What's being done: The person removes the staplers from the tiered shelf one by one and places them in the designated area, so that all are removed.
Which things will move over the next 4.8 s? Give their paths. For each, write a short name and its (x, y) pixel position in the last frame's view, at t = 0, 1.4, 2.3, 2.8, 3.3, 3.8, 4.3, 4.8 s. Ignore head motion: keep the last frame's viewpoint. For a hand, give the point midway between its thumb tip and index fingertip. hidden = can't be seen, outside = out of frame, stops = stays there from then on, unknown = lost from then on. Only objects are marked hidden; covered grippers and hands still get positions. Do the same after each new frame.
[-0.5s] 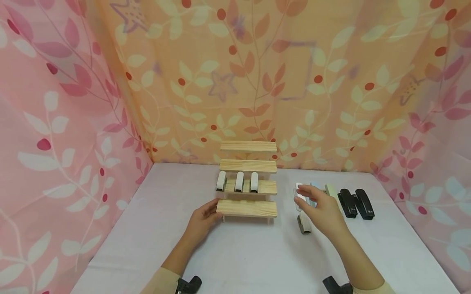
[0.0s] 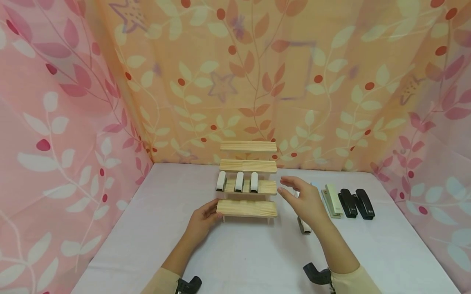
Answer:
small white stapler: (254, 182) (255, 182) (257, 182) (260, 181) (269, 181) (286, 179) (303, 183) (317, 192)
right hand: (279, 184) (252, 183) (257, 185) (261, 183) (271, 183) (290, 183) (308, 189) (322, 197)

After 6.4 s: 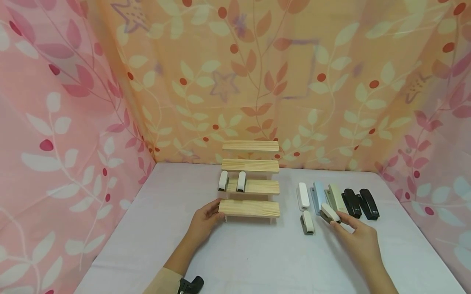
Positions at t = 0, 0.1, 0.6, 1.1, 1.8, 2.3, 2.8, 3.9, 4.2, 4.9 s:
small white stapler: (330, 215) (330, 216) (330, 222) (329, 223) (326, 225) stops
right hand: (334, 218) (334, 219) (333, 224) (331, 228) (328, 231) (328, 234) (332, 223) (294, 186) (281, 183) (256, 181)

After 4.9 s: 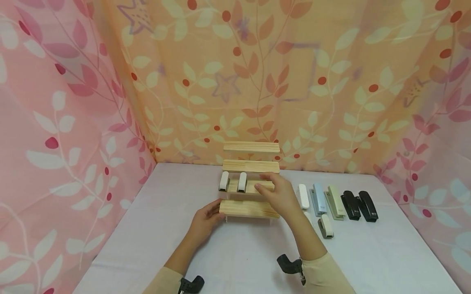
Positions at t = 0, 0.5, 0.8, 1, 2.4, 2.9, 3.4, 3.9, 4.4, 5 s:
small white stapler: (242, 182) (242, 182) (242, 183) (242, 183) (245, 181) (251, 182) (262, 182) (280, 185) (307, 189) (333, 199)
right hand: (257, 181) (247, 183) (242, 185) (240, 185) (245, 185) (252, 184) (263, 186) (284, 189) (313, 194) (339, 206)

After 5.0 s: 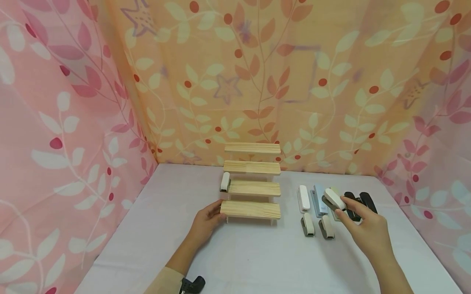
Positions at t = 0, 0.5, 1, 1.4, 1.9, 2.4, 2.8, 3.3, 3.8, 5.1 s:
small white stapler: (333, 200) (346, 207) (350, 214) (351, 217) (351, 224) (349, 228) (348, 229) (346, 230) (346, 231) hidden
right hand: (340, 206) (351, 212) (356, 218) (357, 221) (356, 227) (352, 230) (350, 234) (348, 236) (349, 232) (301, 190)

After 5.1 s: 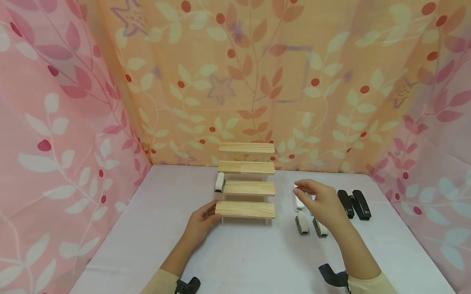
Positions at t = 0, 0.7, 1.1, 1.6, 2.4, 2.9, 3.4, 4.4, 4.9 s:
small white stapler: (219, 183) (219, 183) (219, 183) (219, 183) (220, 182) (221, 182) (222, 182) (231, 183) (252, 182)
right hand: (294, 189) (255, 184) (238, 186) (226, 186) (218, 186) (218, 185) (220, 186) (233, 186) (254, 185)

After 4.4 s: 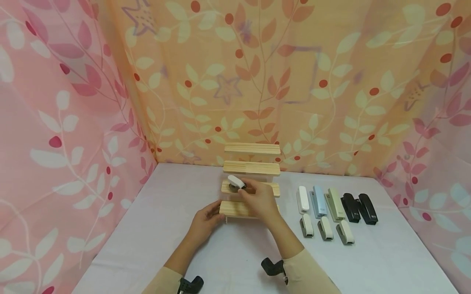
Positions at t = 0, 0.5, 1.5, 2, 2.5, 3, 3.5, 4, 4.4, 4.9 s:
small white stapler: (236, 183) (258, 183) (309, 187) (338, 199) (359, 210) (368, 219) (366, 227) (364, 230) stops
right hand: (238, 186) (259, 186) (316, 193) (346, 206) (367, 216) (376, 225) (373, 231) (373, 233) (368, 236) (365, 238)

